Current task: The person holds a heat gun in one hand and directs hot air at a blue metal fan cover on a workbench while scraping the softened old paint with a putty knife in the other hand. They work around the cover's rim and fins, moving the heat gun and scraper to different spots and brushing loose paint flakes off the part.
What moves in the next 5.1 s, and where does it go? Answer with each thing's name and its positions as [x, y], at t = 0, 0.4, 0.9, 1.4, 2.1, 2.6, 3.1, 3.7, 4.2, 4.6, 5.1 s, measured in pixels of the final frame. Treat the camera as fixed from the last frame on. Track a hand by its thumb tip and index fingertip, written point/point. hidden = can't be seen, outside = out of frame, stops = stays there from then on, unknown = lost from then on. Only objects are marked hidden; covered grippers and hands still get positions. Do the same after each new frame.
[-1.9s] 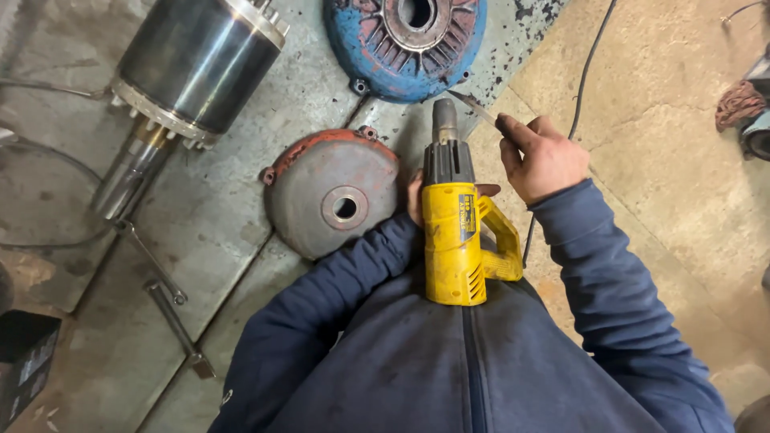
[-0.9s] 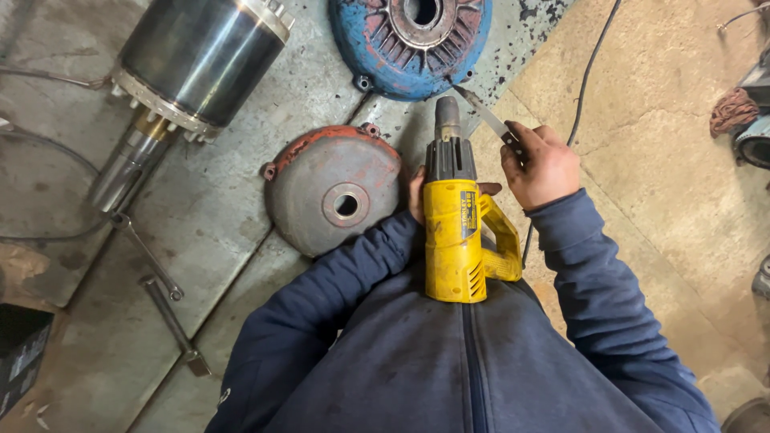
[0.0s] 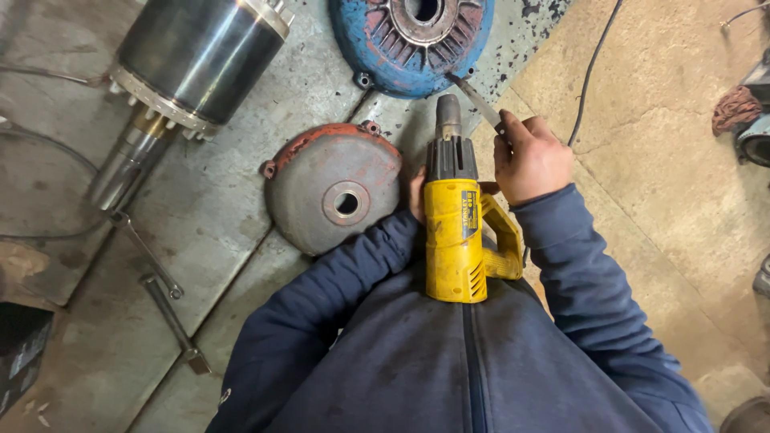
yellow heat gun: [455, 219] [453, 218] [453, 217] [448, 213] [419, 217] [423, 217] [423, 219] [436, 222] [430, 219] [429, 220] [425, 224]
scraping knife: [488, 113] [489, 111] [496, 79] [498, 83] [493, 128] [499, 122] [499, 118] [491, 128] [480, 107] [469, 118] [476, 112]
left hand: [421, 162]/[474, 180] [420, 163]/[472, 179] [421, 157]/[492, 181] [412, 158]/[488, 176] [370, 175]/[419, 188] [384, 177]/[443, 191] [412, 166]/[477, 187] [403, 161]/[474, 184] [389, 162]/[454, 180] [395, 160]/[459, 182] [397, 161]/[460, 166]
right hand: [500, 137]/[500, 114] [502, 138]/[502, 115] [521, 89]/[523, 73] [518, 89]/[517, 78] [502, 148]/[510, 128] [504, 137]/[501, 138] [492, 136]/[507, 134] [502, 151]/[501, 127] [490, 136]/[485, 116] [488, 136]/[484, 113] [481, 140]/[478, 116]

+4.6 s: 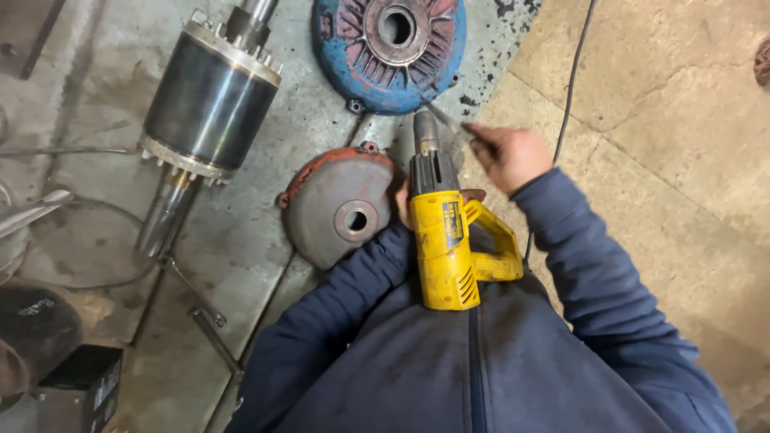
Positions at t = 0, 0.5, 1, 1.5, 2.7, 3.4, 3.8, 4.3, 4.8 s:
yellow heat gun: [439, 227] [435, 231] [435, 228] [436, 226] [432, 239] [464, 213] [458, 202] [519, 193] [536, 176]
scraping knife: [457, 127] [463, 122] [457, 128] [464, 113] [461, 119] hidden hidden hidden hidden
left hand: [398, 176]/[463, 187] [400, 177]/[460, 172] [402, 175]/[457, 179] [398, 178]/[453, 187] [405, 190]/[460, 203] [411, 177]/[468, 178] [428, 170]/[488, 152] [464, 192]/[519, 147] [499, 191]/[534, 141]
right hand: [478, 142]/[471, 121] [472, 146]/[465, 125] [473, 146]/[465, 124] [478, 138]/[469, 116] [462, 138]/[466, 128] [481, 77]/[479, 66] [480, 43]/[469, 40] [460, 55]/[453, 52] [437, 44]/[428, 42]

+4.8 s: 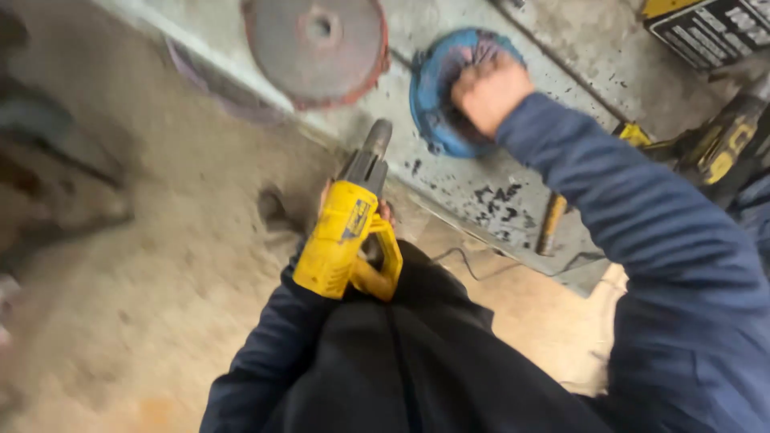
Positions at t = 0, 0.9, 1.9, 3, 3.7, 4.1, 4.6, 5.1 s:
yellow heat gun: [345, 218] [414, 249] [415, 234] [410, 221] [395, 219] [400, 223] [407, 225] [410, 214]
scraping knife: hidden [450, 76] hidden [432, 75] [434, 112] [434, 119] [433, 126] [432, 134]
left hand: [329, 183]/[381, 207] [393, 204]/[438, 223] [389, 193]/[433, 199] [383, 176]/[430, 189] [367, 176]/[412, 184] [372, 182]/[419, 191] [376, 187]/[421, 193] [380, 177]/[421, 183]
right hand: [469, 101]/[469, 98] [471, 78]/[478, 77] [466, 61]/[471, 56] [442, 60]/[444, 47] [448, 91]/[454, 84] [444, 80]/[454, 72] [411, 76]/[419, 66] [442, 106]/[442, 95]

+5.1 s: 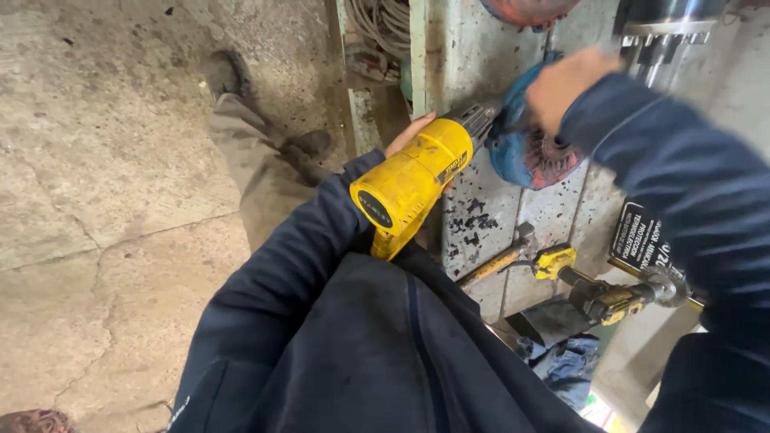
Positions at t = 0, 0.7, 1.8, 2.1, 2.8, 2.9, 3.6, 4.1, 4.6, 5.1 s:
yellow heat gun: [421, 168] [407, 166] [384, 172] [429, 151] [473, 53] [460, 69] [425, 74] [472, 52] outside [497, 11]
scraping knife: [517, 125] hidden [546, 158] [521, 192] [540, 160] [530, 157] [484, 137] [500, 155] [542, 136] [546, 132]
left hand: [433, 111]/[462, 153] [419, 108]/[454, 154] [399, 102]/[433, 170] [459, 75]/[456, 162] [516, 17]/[478, 96] [504, 34]/[468, 109] [478, 35]/[441, 101] [525, 48]/[456, 97] outside/[494, 61] [550, 7]/[490, 69]
right hand: [558, 113]/[562, 105] [548, 128]/[557, 131] [556, 170]/[563, 177] [511, 219]/[531, 196] [523, 175]/[537, 167] [518, 171]/[530, 163] [465, 136]/[485, 143] [487, 147]/[488, 161] [532, 133]/[525, 142] [520, 132]/[523, 141]

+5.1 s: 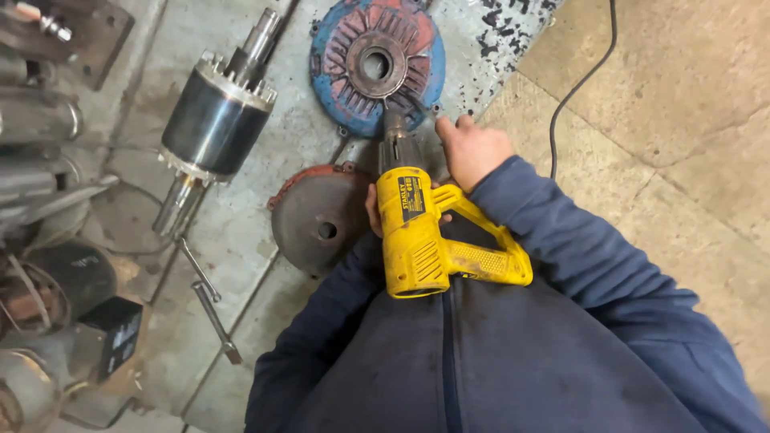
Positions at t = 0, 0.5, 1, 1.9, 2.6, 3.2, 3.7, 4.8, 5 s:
yellow heat gun: [410, 213] [410, 214] [408, 205] [408, 207] [426, 196] [428, 196] [427, 196] [418, 207] [418, 210]
scraping knife: [428, 111] [435, 114] [447, 111] [544, 101] [516, 123] [510, 125] [507, 126] [434, 120] [416, 118]
left hand: [366, 183]/[426, 175] [368, 181]/[431, 177] [366, 173]/[427, 167] [362, 176]/[427, 171] [386, 165]/[442, 156] [385, 165]/[442, 160] [384, 165]/[443, 162] [374, 177]/[439, 173] [375, 180]/[435, 174]
right hand: [455, 138]/[454, 125] [456, 134]/[454, 124] [460, 128]/[465, 120] [546, 117]/[549, 113] [523, 138]/[525, 134] [518, 141]/[521, 137] [516, 141]/[519, 138] [464, 139]/[446, 124] [442, 141]/[428, 126]

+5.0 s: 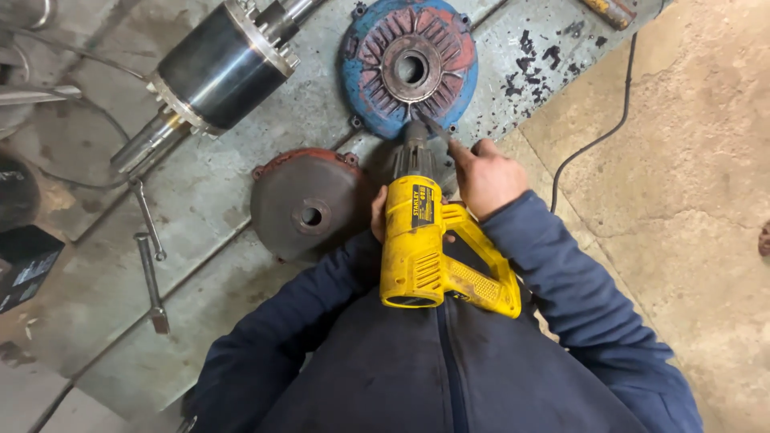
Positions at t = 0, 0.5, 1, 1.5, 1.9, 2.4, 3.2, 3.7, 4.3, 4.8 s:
scraping knife: [443, 135] [447, 140] [447, 141] [447, 132] [434, 129] [430, 124] [434, 129] [433, 128] [435, 132] [426, 138]
right hand: [461, 164]/[451, 145] [456, 161]/[449, 147] [453, 165]/[452, 149] [448, 162]/[449, 140] [442, 165]/[441, 135] [435, 162]/[440, 133] [440, 162]/[448, 130] [439, 156]/[445, 153] [451, 158]/[445, 143] [442, 167]/[436, 159]

